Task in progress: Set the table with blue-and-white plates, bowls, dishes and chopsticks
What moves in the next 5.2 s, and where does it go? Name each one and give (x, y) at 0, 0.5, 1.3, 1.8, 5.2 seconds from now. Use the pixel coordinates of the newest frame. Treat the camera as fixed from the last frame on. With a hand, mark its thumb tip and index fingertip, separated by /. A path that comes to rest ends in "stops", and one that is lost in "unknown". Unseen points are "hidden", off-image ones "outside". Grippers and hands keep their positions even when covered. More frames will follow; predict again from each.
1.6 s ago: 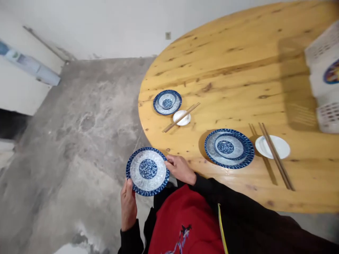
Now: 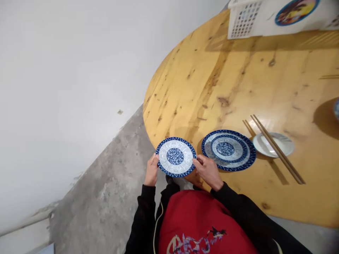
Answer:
blue-and-white plate: (175, 157) (166, 127) (161, 104) (163, 100) (167, 100)
left hand: (159, 155)/(163, 152) (159, 121)/(159, 125) (161, 96)/(164, 98) (165, 91)/(169, 91) unknown
right hand: (192, 159)/(197, 166) (179, 137)/(180, 142) (165, 116)/(163, 117) (165, 112)/(163, 112) unknown

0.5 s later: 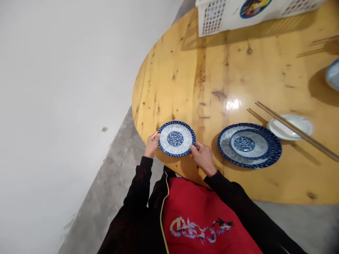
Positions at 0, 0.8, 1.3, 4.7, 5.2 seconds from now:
blue-and-white plate: (176, 139) (155, 113) (156, 108) (161, 107) (161, 107)
left hand: (161, 134)/(162, 138) (151, 104)/(155, 106) (155, 98)/(158, 98) unknown
right hand: (191, 146)/(194, 152) (163, 125)/(161, 126) (161, 120)/(159, 121) unknown

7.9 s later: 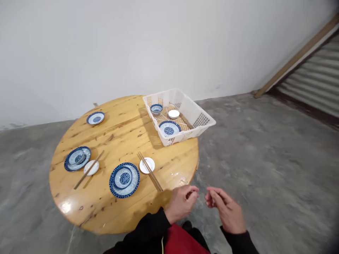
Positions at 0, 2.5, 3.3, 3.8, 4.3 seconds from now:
blue-and-white bowl: (156, 109) (163, 122) outside outside outside
left hand: (195, 192)/(201, 193) (163, 124)/(161, 125) outside outside outside
right hand: (209, 189)/(206, 190) (171, 120)/(167, 120) outside outside outside/(2, 216)

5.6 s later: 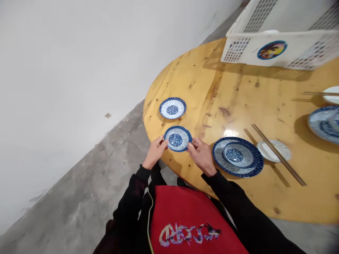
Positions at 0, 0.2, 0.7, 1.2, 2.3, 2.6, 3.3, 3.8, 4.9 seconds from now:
blue-and-white bowl: (177, 139) (176, 121) (170, 105) (173, 107) (172, 103) stops
left hand: (169, 140)/(168, 144) (167, 120)/(164, 125) (165, 102)/(165, 107) (167, 103)/(167, 107) (163, 87)/(166, 88) (175, 103)/(180, 103) outside outside unknown
right hand: (188, 143)/(185, 142) (185, 127)/(184, 127) unknown

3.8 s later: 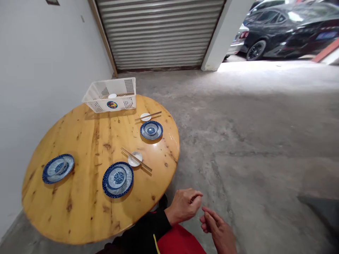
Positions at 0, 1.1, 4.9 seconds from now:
left hand: (198, 198)/(205, 196) (206, 123)/(207, 123) (113, 99)/(113, 102)
right hand: (205, 209)/(202, 208) (209, 117)/(205, 122) (126, 99)/(125, 101)

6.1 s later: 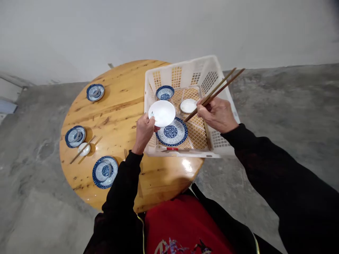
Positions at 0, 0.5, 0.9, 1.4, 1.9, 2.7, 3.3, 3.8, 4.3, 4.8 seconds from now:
small white dish: (162, 114) (157, 128) (146, 146) (97, 253) (61, 247) (24, 190) (38, 142) (62, 117) (91, 110) (96, 109)
pair of wooden chopsticks: (214, 95) (179, 119) (210, 139) outside (67, 250) (37, 184) (41, 153) (51, 128) (57, 126) (68, 115)
left hand: (153, 118)/(156, 118) (149, 132)/(151, 134) (140, 152)/(141, 153) outside (53, 252)/outside (13, 193)/(27, 193) (33, 141)/(36, 145) (60, 115)/(59, 118) (90, 107)/(88, 109) (96, 106)/(94, 107)
right hand: (197, 108)/(194, 107) (175, 125)/(175, 126) (208, 131)/(208, 131) outside (55, 253)/(73, 245) (30, 183)/(41, 183) (37, 151)/(44, 154) (46, 125)/(52, 129) (53, 121)/(60, 125) (68, 111)/(69, 115)

